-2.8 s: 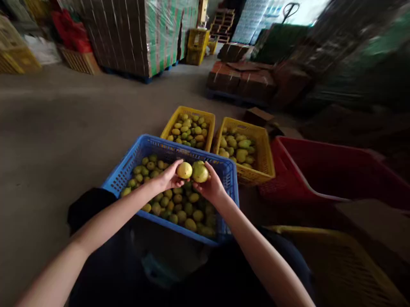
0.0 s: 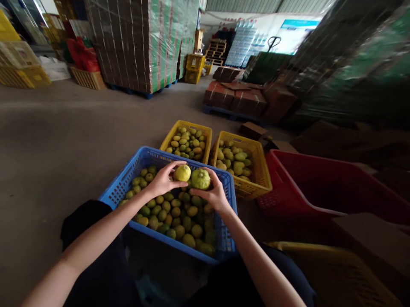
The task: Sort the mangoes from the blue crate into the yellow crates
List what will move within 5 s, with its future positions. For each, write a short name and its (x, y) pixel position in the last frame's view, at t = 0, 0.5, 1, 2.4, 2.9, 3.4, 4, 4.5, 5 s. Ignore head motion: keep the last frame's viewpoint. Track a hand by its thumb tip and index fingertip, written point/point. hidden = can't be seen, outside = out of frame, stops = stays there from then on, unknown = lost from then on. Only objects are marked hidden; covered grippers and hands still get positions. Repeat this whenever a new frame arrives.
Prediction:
small yellow mango: (183, 173) (184, 172) (171, 179) hidden hidden hidden hidden hidden hidden
large yellow-green mango: (201, 179) (204, 177) (214, 186) (221, 181) (231, 184) (218, 183) hidden hidden hidden
left hand: (189, 184)/(186, 166) (187, 181)/(186, 165) (171, 169)/(177, 163) unknown
right hand: (192, 188)/(200, 171) (199, 187)/(208, 168) (225, 173)/(209, 170) (230, 176)/(221, 171) (233, 178)/(225, 175) (237, 173)/(229, 171) (229, 177)/(222, 173) (219, 178)/(217, 173) (207, 178)/(206, 174)

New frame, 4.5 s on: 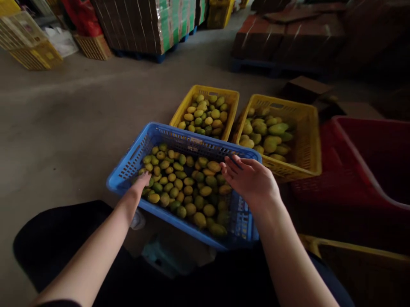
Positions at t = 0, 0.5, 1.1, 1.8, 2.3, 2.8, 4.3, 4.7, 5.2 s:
large bumpy green mango: hidden hidden (215, 173) (235, 167) (223, 161) (218, 165) (213, 177) (215, 176) (219, 170)
small yellow mango: hidden hidden hidden hidden (173, 155) (178, 157) (189, 171) (189, 172) (192, 166)
right hand: (238, 161)/(237, 155) (221, 161)/(220, 156) (221, 162)/(216, 163) (249, 157)/(240, 157) (233, 153)/(229, 152) (206, 172)/(221, 157) (212, 171)/(212, 168) (200, 183)/(217, 164) (213, 183)/(225, 161)

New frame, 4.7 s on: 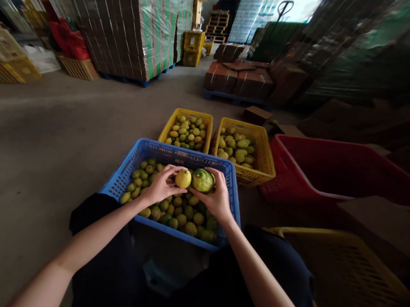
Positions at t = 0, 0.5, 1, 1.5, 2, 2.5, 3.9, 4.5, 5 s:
large bumpy green mango: (203, 180) (207, 175) (202, 178) (202, 183) (194, 191) (197, 191) (194, 196) (194, 201) (194, 194)
small yellow mango: (183, 178) (186, 173) (187, 176) (187, 178) (175, 184) (175, 185) (166, 181) (170, 192) (168, 183)
left hand: (187, 191)/(185, 171) (182, 183)/(182, 169) (182, 181)/(180, 172) (181, 182)/(183, 173) (186, 187)/(183, 184) (175, 173)/(180, 181) (168, 169)/(174, 174) (178, 180)/(180, 196) (169, 170)/(176, 175)
right hand: (192, 187)/(204, 171) (203, 184)/(209, 168) (205, 177)/(200, 174) (200, 178)/(198, 176) (197, 179)/(193, 179) (200, 178)/(194, 182) (200, 176)/(189, 185) (199, 185)/(188, 189) (200, 181)/(190, 181)

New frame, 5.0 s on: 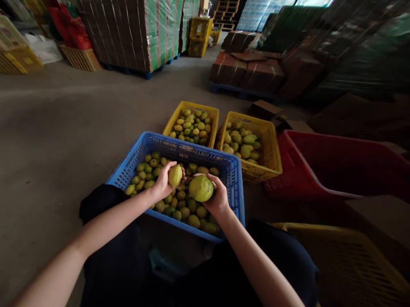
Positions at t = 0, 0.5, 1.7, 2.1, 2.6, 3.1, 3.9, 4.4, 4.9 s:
large bumpy green mango: (201, 188) (205, 188) (203, 190) (203, 189) (204, 187) (206, 187) (197, 180) (203, 175) (208, 174)
small yellow mango: (175, 176) (174, 176) (150, 179) (151, 175) (166, 177) (175, 176) (179, 175) (183, 171) (187, 174)
left hand: (176, 163)/(182, 168) (176, 164)/(181, 169) (155, 167)/(157, 171) (151, 167)/(156, 167) (165, 169)/(172, 170) (172, 170)/(180, 171) (177, 164)/(181, 177) (187, 170)/(179, 165) (188, 188)/(184, 169)
right hand: (207, 174)/(197, 175) (210, 176)/(204, 174) (205, 175)/(204, 179) (204, 174)/(202, 178) (208, 176)/(206, 178) (211, 176)/(209, 177) (202, 174)/(195, 174) (204, 171)/(204, 169) (198, 184)/(217, 169)

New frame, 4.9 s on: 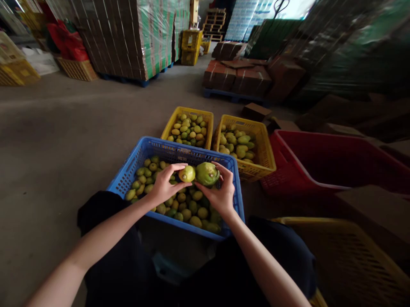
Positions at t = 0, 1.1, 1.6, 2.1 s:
large bumpy green mango: (207, 173) (204, 170) (214, 179) (227, 178)
small yellow mango: (187, 174) (185, 169) (175, 174) (189, 145)
left hand: (189, 187)/(184, 169) (178, 167)/(182, 164) (177, 165)/(183, 170) (189, 134)/(193, 142)
right hand: (198, 183)/(214, 168) (212, 173)/(208, 167) (219, 168)/(209, 170) (230, 171)/(221, 169)

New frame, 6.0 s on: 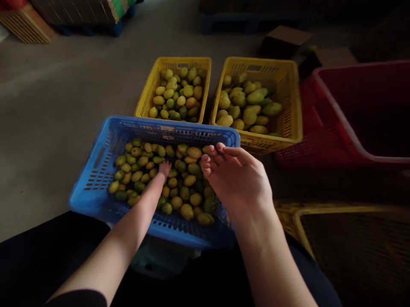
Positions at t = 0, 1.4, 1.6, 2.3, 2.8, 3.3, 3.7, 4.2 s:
elongated green mango: hidden (233, 158) (233, 158) (208, 155) (164, 187) (163, 163) (163, 186) (147, 179)
oval yellow-green mango: hidden hidden hidden hidden (106, 157) (119, 157) (145, 185) (133, 174)
right hand: (220, 149)/(222, 147) (232, 144)/(236, 146) (233, 142)/(234, 145) (207, 139)/(209, 142) (146, 179)/(162, 172) (165, 143)/(156, 156) (165, 175)/(169, 170) (136, 192)/(149, 170)

